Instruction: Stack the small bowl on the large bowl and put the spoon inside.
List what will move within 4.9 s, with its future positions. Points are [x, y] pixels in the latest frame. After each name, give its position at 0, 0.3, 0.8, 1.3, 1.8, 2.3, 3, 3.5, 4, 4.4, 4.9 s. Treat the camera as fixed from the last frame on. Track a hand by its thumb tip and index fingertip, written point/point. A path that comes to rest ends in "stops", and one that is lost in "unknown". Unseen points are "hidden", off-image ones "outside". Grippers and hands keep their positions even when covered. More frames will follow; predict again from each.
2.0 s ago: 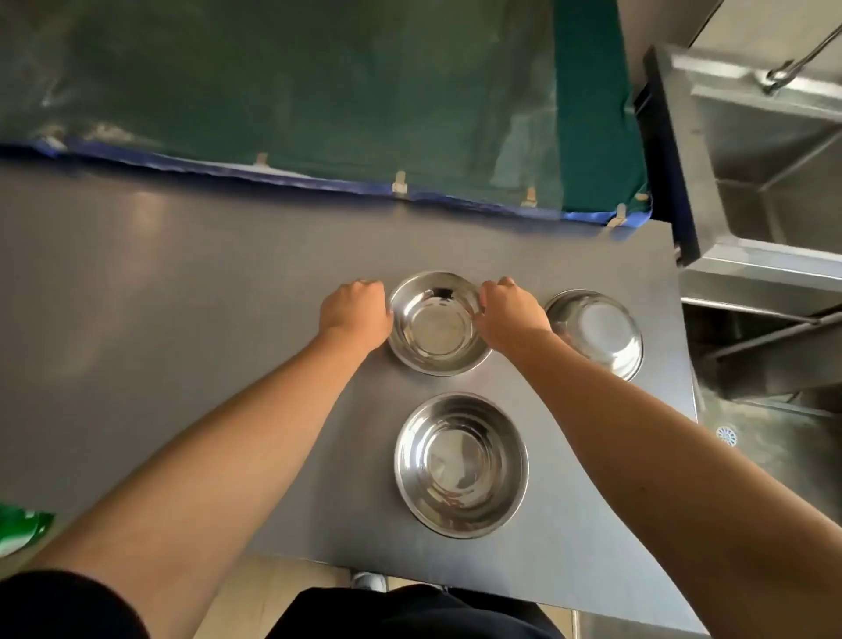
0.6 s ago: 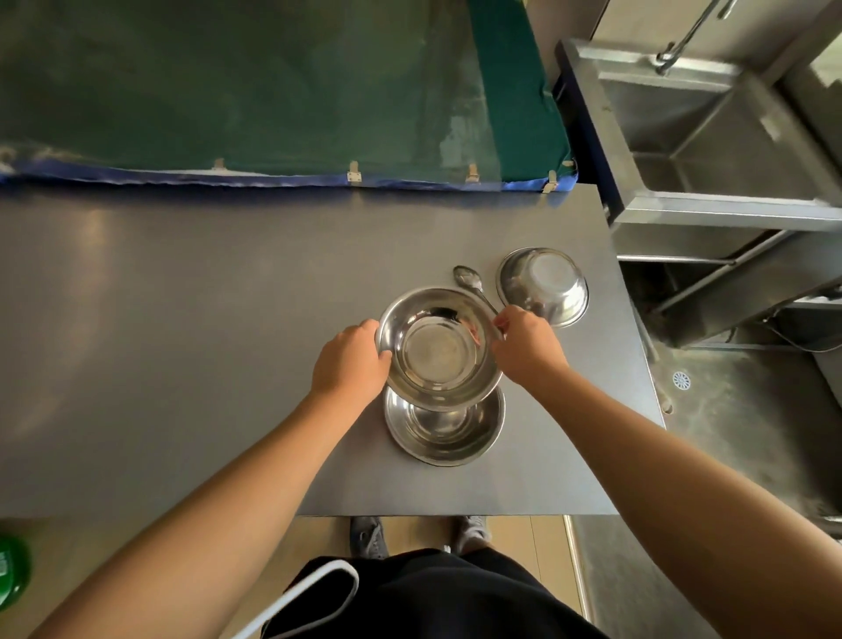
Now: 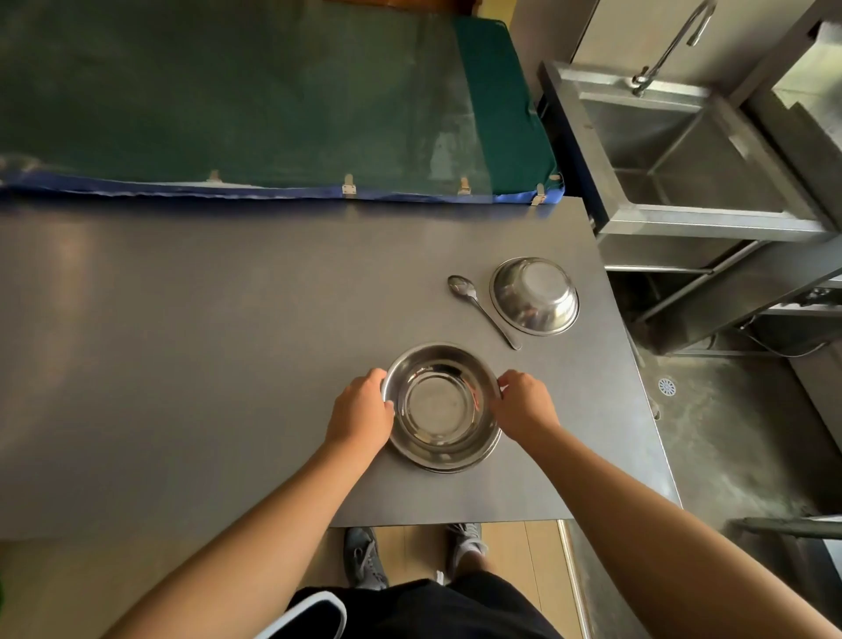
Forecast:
small steel bowl: [442, 403] [442, 408] [435, 384] [422, 336] stops
large steel bowl: [443, 414] [442, 413] [435, 389] [421, 342] hidden hidden hidden hidden hidden hidden hidden
small steel bowl: [534, 295] [534, 295] [534, 295] [534, 295] [534, 295] [536, 296] [529, 298] [537, 264] [512, 237] [456, 269] [419, 318]
left hand: [388, 399]/[383, 382] [388, 403]/[385, 390] [381, 377]/[382, 357] [376, 329]/[372, 312] [416, 294]/[400, 283] [531, 280]/[497, 266] [536, 293]/[491, 259] [505, 250]/[503, 243] [474, 242]/[472, 232] [417, 267]/[417, 248] [371, 318]/[370, 300]
right hand: [502, 399]/[499, 395] [493, 392]/[495, 390] [485, 372]/[487, 368] [477, 330]/[473, 318] [493, 307]/[499, 297] [560, 291]/[582, 290] [551, 286]/[560, 298] [581, 241]/[580, 251] [544, 262]/[548, 258] [511, 247]/[521, 230] [470, 284]/[469, 284]

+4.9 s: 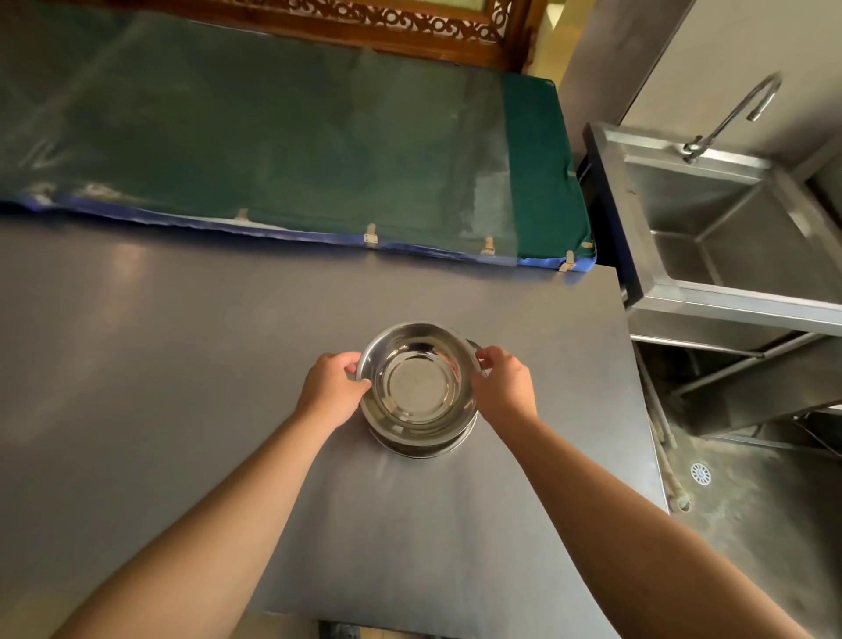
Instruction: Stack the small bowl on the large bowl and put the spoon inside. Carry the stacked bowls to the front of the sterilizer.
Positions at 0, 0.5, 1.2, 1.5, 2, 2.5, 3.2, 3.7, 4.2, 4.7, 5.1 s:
small steel bowl: [418, 385] [422, 403] [420, 403] [421, 404] [419, 402] [419, 402] [419, 403] [418, 406] [469, 398] outside outside
metal spoon: [496, 381] [496, 381] [485, 368] [482, 370] [450, 375] [420, 412] [435, 421] stops
left hand: [365, 384]/[367, 362] [369, 402]/[367, 376] [367, 406]/[367, 379] [368, 408]/[361, 378] [365, 411]/[365, 380] [367, 411]/[356, 384] [366, 398]/[365, 365] [356, 409]/[371, 380] [401, 385]/[414, 352] [791, 502]/[811, 458] outside
right hand: [474, 361]/[475, 358] [480, 389]/[474, 388] [493, 381]/[498, 373] [503, 391]/[494, 396] [469, 391]/[471, 395] [443, 417]/[437, 418] [470, 403]/[469, 384] [476, 412]/[472, 383] [544, 424]/[550, 392] outside unknown

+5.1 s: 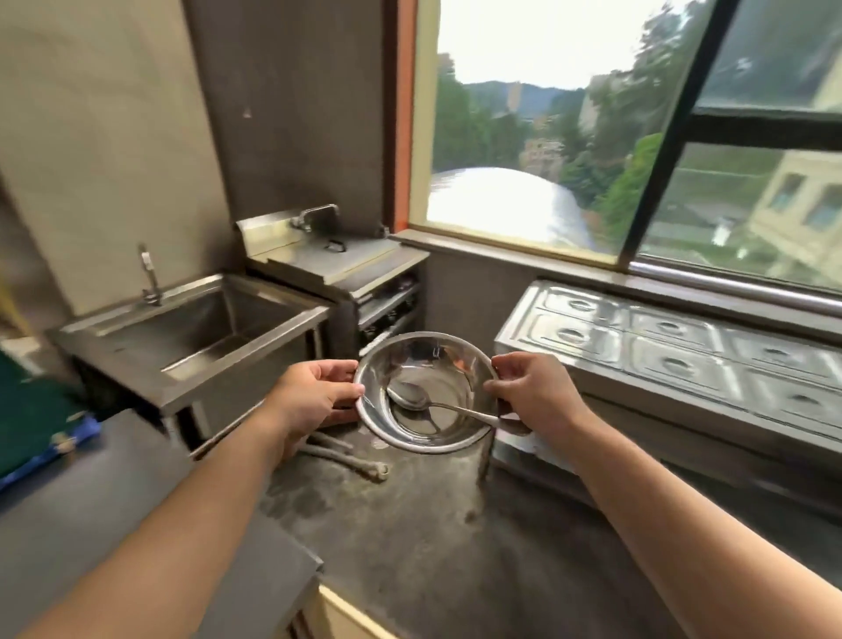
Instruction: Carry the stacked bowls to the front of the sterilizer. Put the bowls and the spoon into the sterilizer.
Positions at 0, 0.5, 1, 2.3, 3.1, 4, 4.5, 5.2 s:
small steel bowl: [426, 391] [758, 405] outside outside outside outside outside outside
metal spoon: [454, 408] [454, 408] [454, 408] [454, 408] [454, 408] [454, 408] outside outside
left hand: [364, 392]/[364, 372] [689, 375]/[698, 363] outside outside outside outside outside outside
right hand: [485, 389]/[482, 379] outside outside outside unknown

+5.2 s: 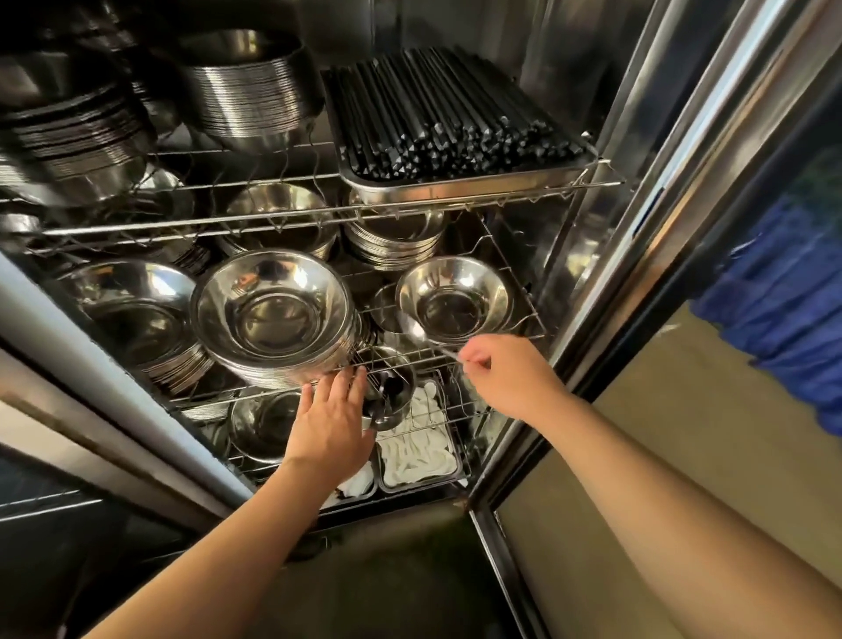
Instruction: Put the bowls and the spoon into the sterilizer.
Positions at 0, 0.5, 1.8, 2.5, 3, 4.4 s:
small steel bowl: [454, 302] [454, 302] [454, 302] [453, 303] [425, 313] [417, 314]
metal spoon: [437, 347] [429, 410] hidden hidden hidden hidden
left hand: [379, 422]/[359, 357] [394, 408]/[368, 356] [399, 400]/[370, 360] [467, 352]/[414, 306] [435, 360]/[390, 325] [418, 354]/[393, 328]
right hand: [472, 362]/[458, 362] [437, 421]/[433, 422] [414, 403]/[422, 409] [475, 353]/[502, 283] [453, 359]/[463, 306] [461, 317]/[467, 289]

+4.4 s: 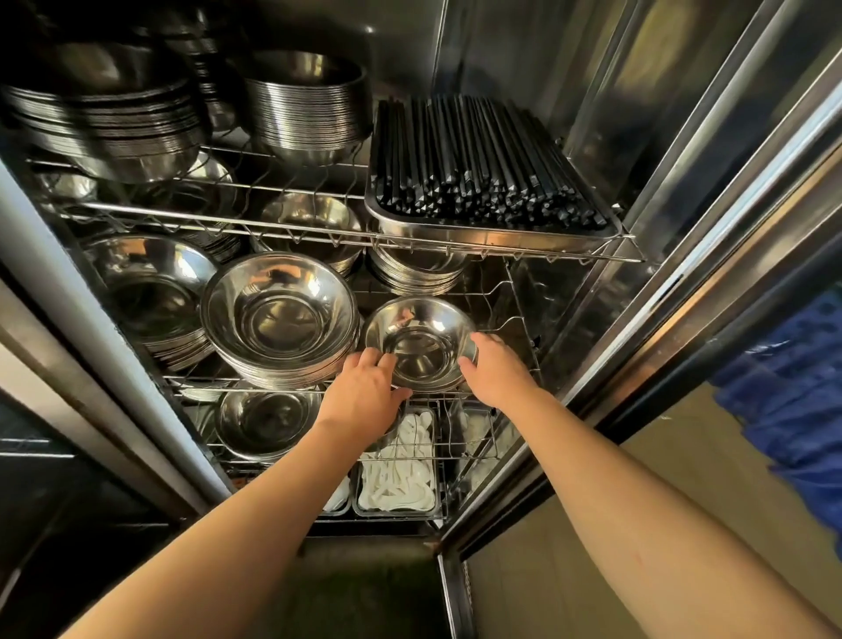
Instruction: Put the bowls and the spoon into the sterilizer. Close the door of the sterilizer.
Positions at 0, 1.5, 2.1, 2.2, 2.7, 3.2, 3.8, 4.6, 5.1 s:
glass sterilizer door: [710, 461] outside outside outside hidden outside [340, 379] [348, 310] [341, 276]

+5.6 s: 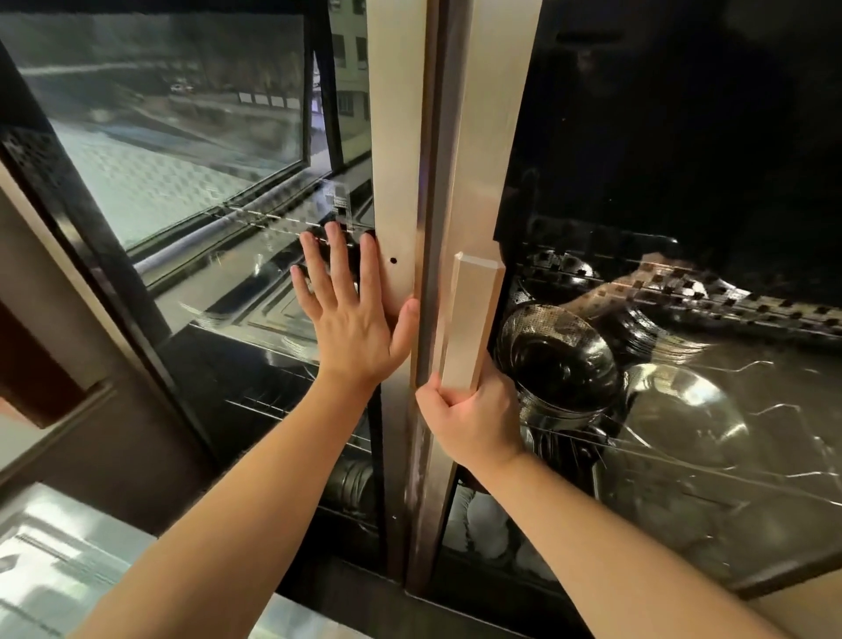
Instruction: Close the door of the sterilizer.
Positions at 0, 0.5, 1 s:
glass sterilizer door: [638, 323] [641, 336] [720, 393]
left hand: [411, 292]/[359, 228] [410, 297]/[362, 235] [413, 337]/[392, 281]
right hand: [428, 376]/[443, 348] [430, 376]/[445, 349] [403, 414]/[429, 371]

